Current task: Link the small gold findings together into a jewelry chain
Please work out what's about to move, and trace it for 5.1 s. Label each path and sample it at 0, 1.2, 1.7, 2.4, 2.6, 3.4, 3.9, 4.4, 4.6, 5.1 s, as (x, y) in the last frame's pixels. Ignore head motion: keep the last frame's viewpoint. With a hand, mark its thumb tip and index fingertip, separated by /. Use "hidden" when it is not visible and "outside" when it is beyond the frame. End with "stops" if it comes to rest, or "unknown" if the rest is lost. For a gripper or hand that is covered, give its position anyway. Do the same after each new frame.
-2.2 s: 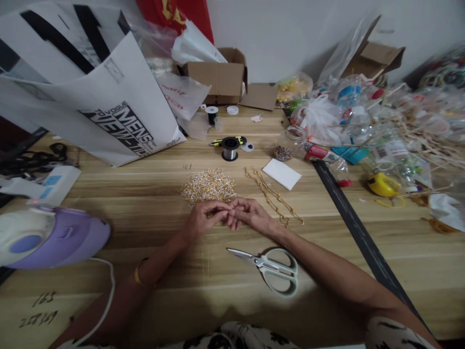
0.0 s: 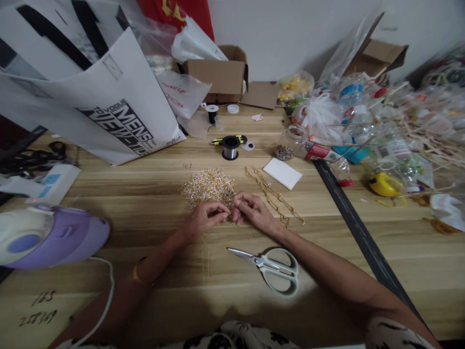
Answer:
left hand: (229, 215)/(230, 217) (227, 212)/(227, 210) (225, 209)/(226, 205) (220, 202)/(225, 198) (220, 201)/(227, 195) (223, 206)/(231, 199) (227, 211)/(226, 207) (227, 211)/(228, 210) stops
right hand: (235, 201)/(234, 208) (231, 207)/(232, 213) (231, 208)/(232, 213) (232, 205)/(232, 210) (230, 209)/(228, 209) (229, 212)/(227, 212) (229, 214)/(228, 217) stops

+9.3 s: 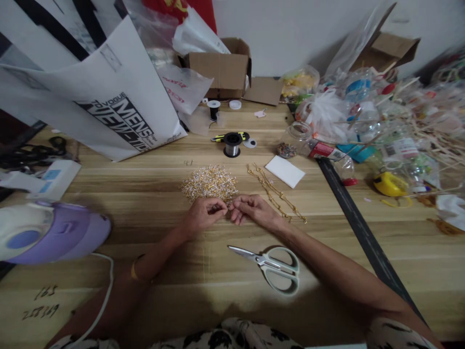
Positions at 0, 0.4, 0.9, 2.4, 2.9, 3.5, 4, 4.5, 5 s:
right hand: (234, 202)/(231, 211) (234, 209)/(231, 203) (233, 212)/(231, 209) (230, 214)/(229, 223) (229, 215)/(231, 223) (231, 219)/(237, 228) (227, 218)/(229, 215) (228, 214)/(230, 217) (230, 209)/(232, 212)

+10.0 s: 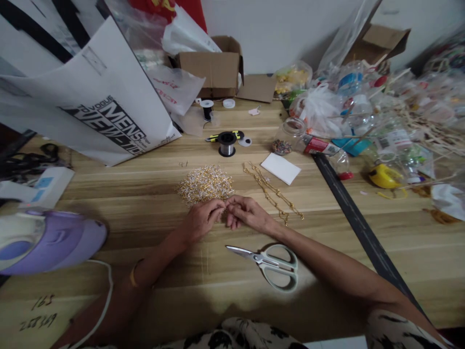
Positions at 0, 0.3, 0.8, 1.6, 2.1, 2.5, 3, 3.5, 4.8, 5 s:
left hand: (222, 210)/(225, 212) (222, 210)/(225, 213) (223, 210)/(225, 212) (222, 210)/(225, 212) (223, 210)/(225, 211) (223, 210)/(224, 211) (227, 213)/(225, 210) (228, 217)/(227, 217) (222, 217)/(224, 219) (221, 218)/(225, 218)
right hand: (226, 206)/(224, 212) (226, 211)/(225, 212) (224, 212)/(226, 215) (224, 215)/(227, 216) (225, 216)/(225, 213) (224, 214)/(225, 214) (226, 209)/(228, 212) (226, 212)/(227, 216) (233, 198)/(233, 202) (236, 195)/(236, 200)

